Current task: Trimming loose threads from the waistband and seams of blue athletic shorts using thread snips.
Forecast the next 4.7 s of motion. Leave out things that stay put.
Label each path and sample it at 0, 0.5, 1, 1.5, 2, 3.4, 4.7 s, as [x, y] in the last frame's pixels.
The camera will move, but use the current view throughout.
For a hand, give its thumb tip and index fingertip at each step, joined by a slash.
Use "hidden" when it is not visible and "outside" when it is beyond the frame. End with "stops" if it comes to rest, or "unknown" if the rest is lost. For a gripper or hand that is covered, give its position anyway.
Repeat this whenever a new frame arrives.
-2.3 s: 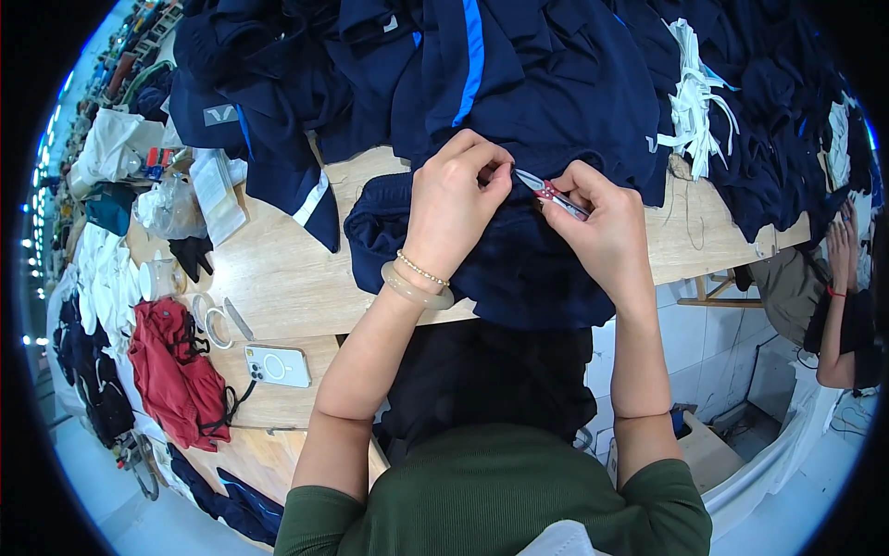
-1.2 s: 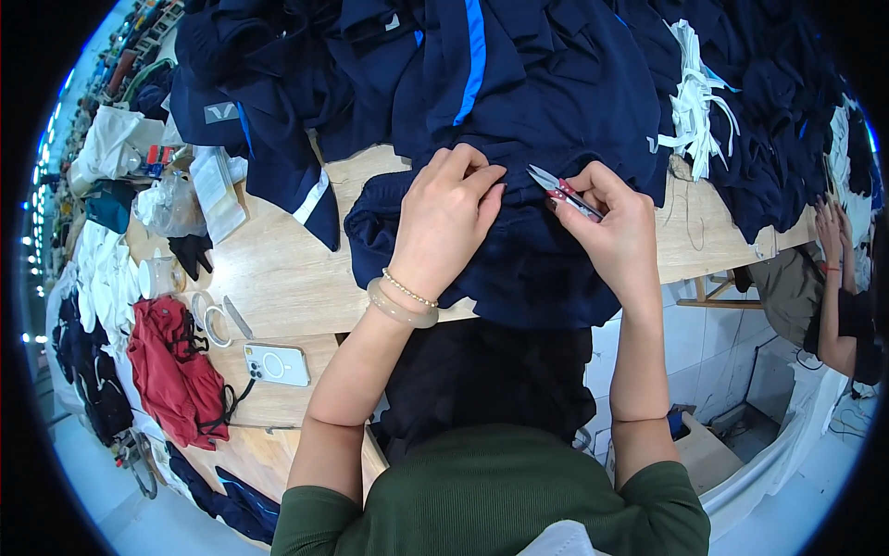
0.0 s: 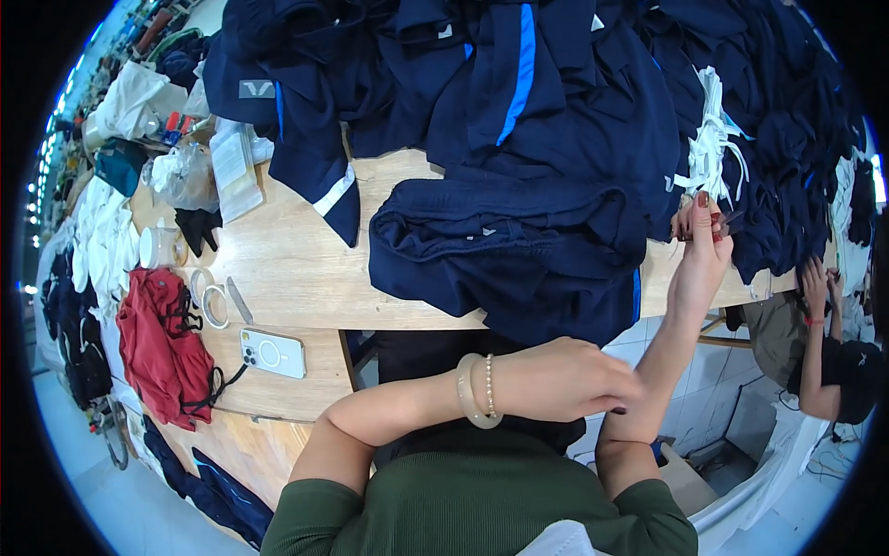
red-handled thread snips: [720, 224] [540, 82] [529, 155] [565, 132] [558, 184] [633, 265] [674, 240]
left hand: [606, 407]/[635, 390] [412, 246]/[386, 201] [410, 250]/[391, 204] [403, 252]/[393, 207] [402, 251]/[394, 206] [386, 198]/[390, 202] [331, 196]/[345, 191]
right hand: [699, 199]/[687, 213] [539, 59]/[534, 68] [522, 149]/[518, 153] [556, 138]/[558, 134] [550, 189]/[549, 177] [610, 276]/[624, 280] [686, 223]/[678, 218]

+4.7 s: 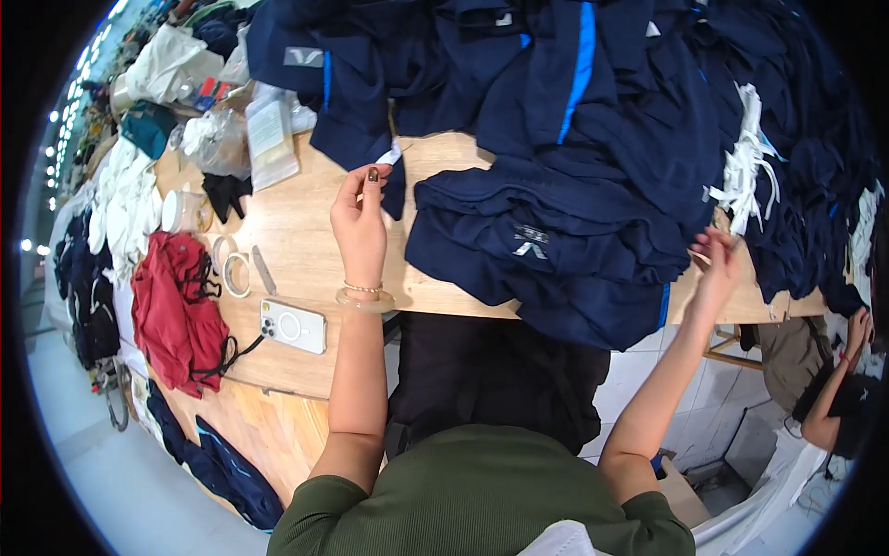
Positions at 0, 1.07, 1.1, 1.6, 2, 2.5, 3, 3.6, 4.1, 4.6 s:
navy blue athletic shorts: [553, 250] [539, 246] [539, 246] [533, 249] [538, 250] [537, 249] [528, 258] [528, 264] [530, 263] [535, 256]
red-handled thread snips: [703, 252] [589, 213] [590, 214] [513, 179] [455, 166] [453, 163] [521, 241] [521, 251] [529, 246] [532, 155]
left hand: [370, 171]/[385, 168] [420, 188]/[424, 186] [417, 186]/[422, 185] [423, 190]/[425, 184] [420, 179]/[425, 176] [411, 172]/[418, 170] [366, 178]/[370, 172] [336, 186]/[340, 183] [315, 214]/[308, 185] [420, 205]/[427, 180]
right hand: [716, 236]/[709, 230] [562, 203]/[566, 202] [563, 203]/[567, 203] [521, 192]/[517, 161] [477, 159]/[468, 151] [471, 158]/[466, 151] [540, 226]/[526, 221] [537, 237]/[520, 229] [547, 234]/[529, 225] [534, 164]/[532, 149]

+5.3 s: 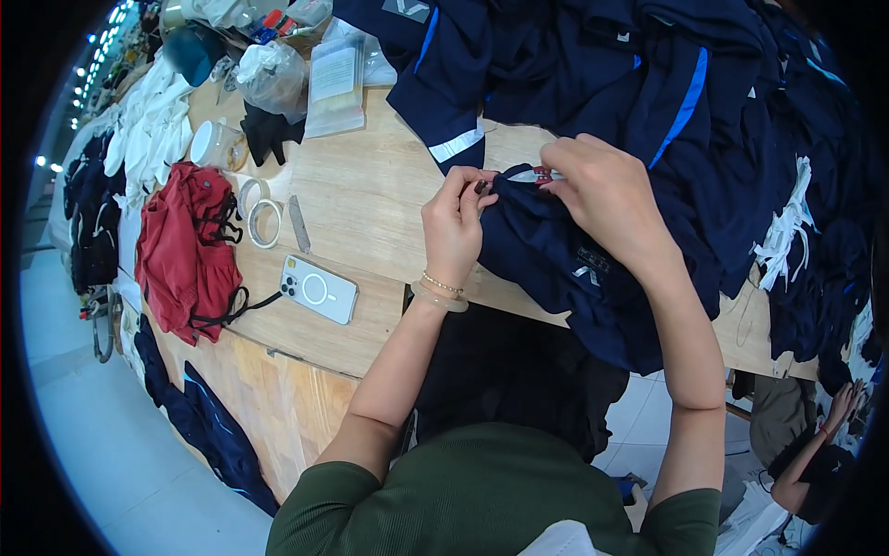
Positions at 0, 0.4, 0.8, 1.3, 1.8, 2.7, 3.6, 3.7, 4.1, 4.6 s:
red-handled thread snips: [538, 175] [539, 171] [539, 175] [531, 176] [507, 180] [501, 179] [501, 180] [500, 179] [501, 179] [512, 175]
left hand: [476, 180]/[488, 177] [491, 188]/[493, 179] [489, 184]/[495, 175] [482, 182]/[491, 178] [483, 180]/[494, 181] [479, 184]/[484, 179] [479, 182]/[486, 180] [477, 182]/[483, 176] [470, 178]/[473, 175] [495, 193]/[494, 175]
right hand: [553, 182]/[560, 175] [553, 181]/[557, 163] [554, 178]/[556, 170] [553, 178]/[544, 171] [533, 185]/[526, 174] [533, 178]/[524, 174] [521, 183]/[522, 173] [525, 181]/[523, 171] [533, 173]/[522, 167] [541, 168]/[528, 162]

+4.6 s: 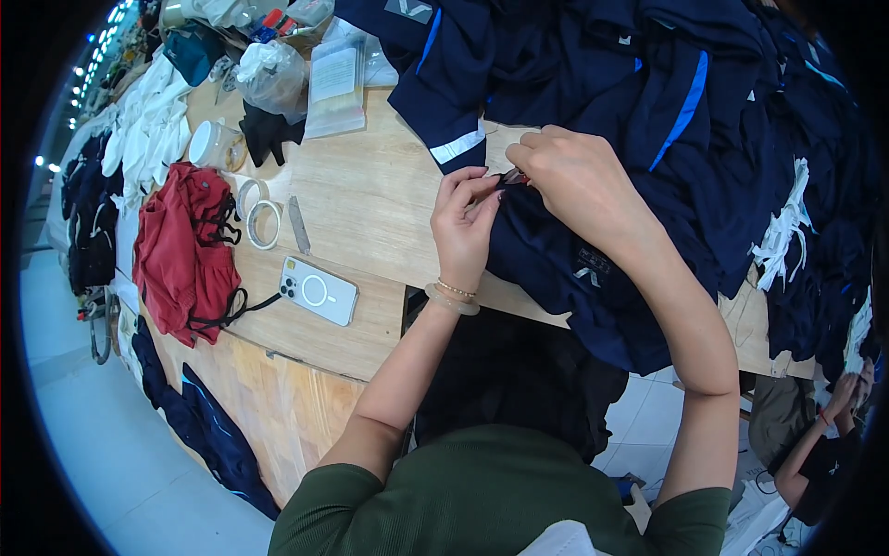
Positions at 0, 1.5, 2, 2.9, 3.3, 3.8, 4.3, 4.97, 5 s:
navy blue athletic shorts: [589, 272] [587, 276] [594, 276] [605, 264] [611, 266] [594, 279] [603, 261] [604, 273] [608, 274]
red-handled thread snips: [514, 177] [495, 179] [507, 178] [661, 125] [705, 287] [712, 312] [685, 261] stops
left hand: [496, 195]/[495, 176] [476, 182]/[482, 183] [475, 181]/[479, 183] [444, 183]/[448, 179] [509, 182]/[508, 176] [406, 145]/[410, 149] [478, 152]/[468, 131] [636, 238]/[644, 221] [640, 228]/[649, 212]
right hand: [542, 169]/[530, 163] [503, 176]/[510, 174] [524, 170]/[523, 165] [666, 145]/[670, 128] [703, 284]/[706, 274] [686, 291]/[682, 300] [675, 255]/[671, 257] [677, 260]/[679, 258] [677, 260]/[680, 259]

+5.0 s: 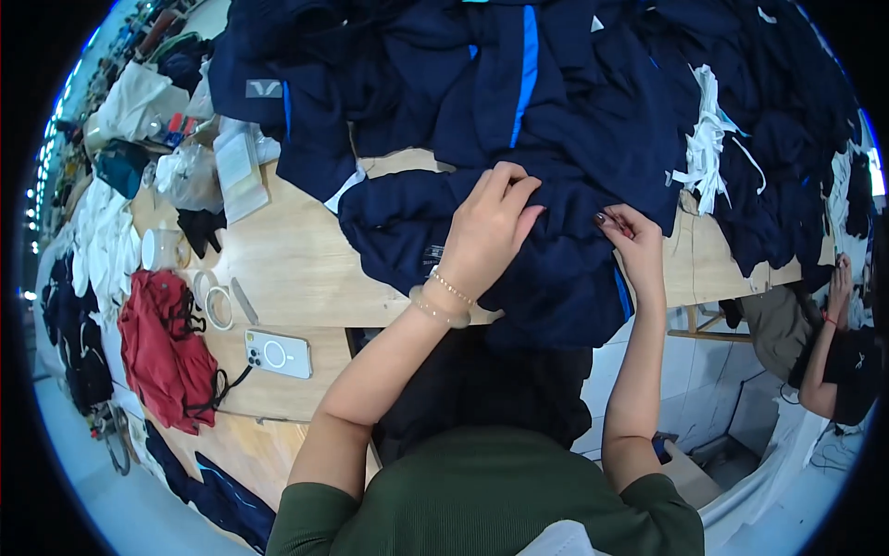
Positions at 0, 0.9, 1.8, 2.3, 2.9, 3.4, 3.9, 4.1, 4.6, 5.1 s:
navy blue athletic shorts: [517, 261] [525, 260] [530, 260] [526, 257] [479, 247] [452, 250] [439, 258] [479, 244] [494, 248] [548, 272]
red-handled thread snips: [611, 222] [587, 193] [575, 192] [564, 188] [600, 173] [465, 174] [461, 170] [655, 168] [636, 230] [624, 227]
left hand: [534, 206]/[535, 187] [527, 195]/[527, 186] [527, 196]/[527, 189] [522, 195]/[521, 189] [350, 232]/[338, 221] [323, 187]/[329, 183] [329, 230]/[326, 221] [325, 237]/[317, 221] [581, 261]/[586, 245] [565, 227]/[571, 225]
right hand: [599, 221]/[603, 218] [594, 204]/[604, 191] [583, 201]/[591, 188] [574, 197]/[582, 184] [598, 180]/[593, 166] [456, 183]/[463, 167] [441, 180]/[460, 172] [622, 142]/[612, 159] [613, 225]/[600, 227] [600, 221]/[586, 221]

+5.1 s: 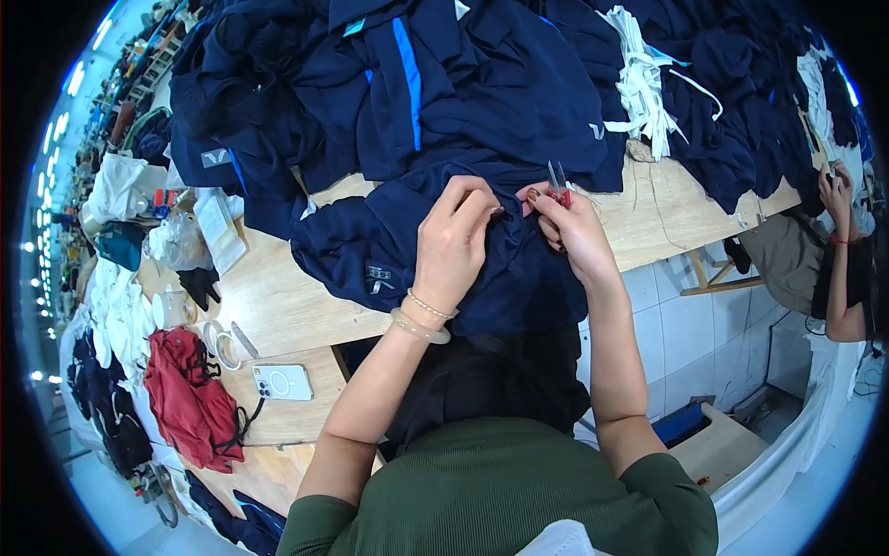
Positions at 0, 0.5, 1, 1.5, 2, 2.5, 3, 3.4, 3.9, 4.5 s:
navy blue athletic shorts: [479, 257] [491, 256] [489, 258] [487, 257] [484, 267] [480, 264] [482, 259] [499, 264] stops
red-handled thread snips: [561, 193] [567, 195] [548, 195] [564, 174] [535, 206] [532, 208] [578, 195] [574, 216] [561, 219] [558, 218]
left hand: [488, 209]/[491, 206] [481, 187]/[500, 180] [482, 181]/[492, 174] [480, 185]/[485, 176] [508, 221]/[504, 198] [477, 193]/[480, 190] [482, 185]/[486, 185] [519, 192]/[520, 188] stops
right hand: [533, 194]/[521, 198] [560, 203]/[565, 189] [547, 206]/[558, 192] [559, 178]/[557, 192] [524, 217]/[526, 229] [517, 217]/[506, 222] [576, 197]/[560, 205] [573, 210]/[571, 210] [553, 225]/[558, 215] [549, 225]/[560, 211]

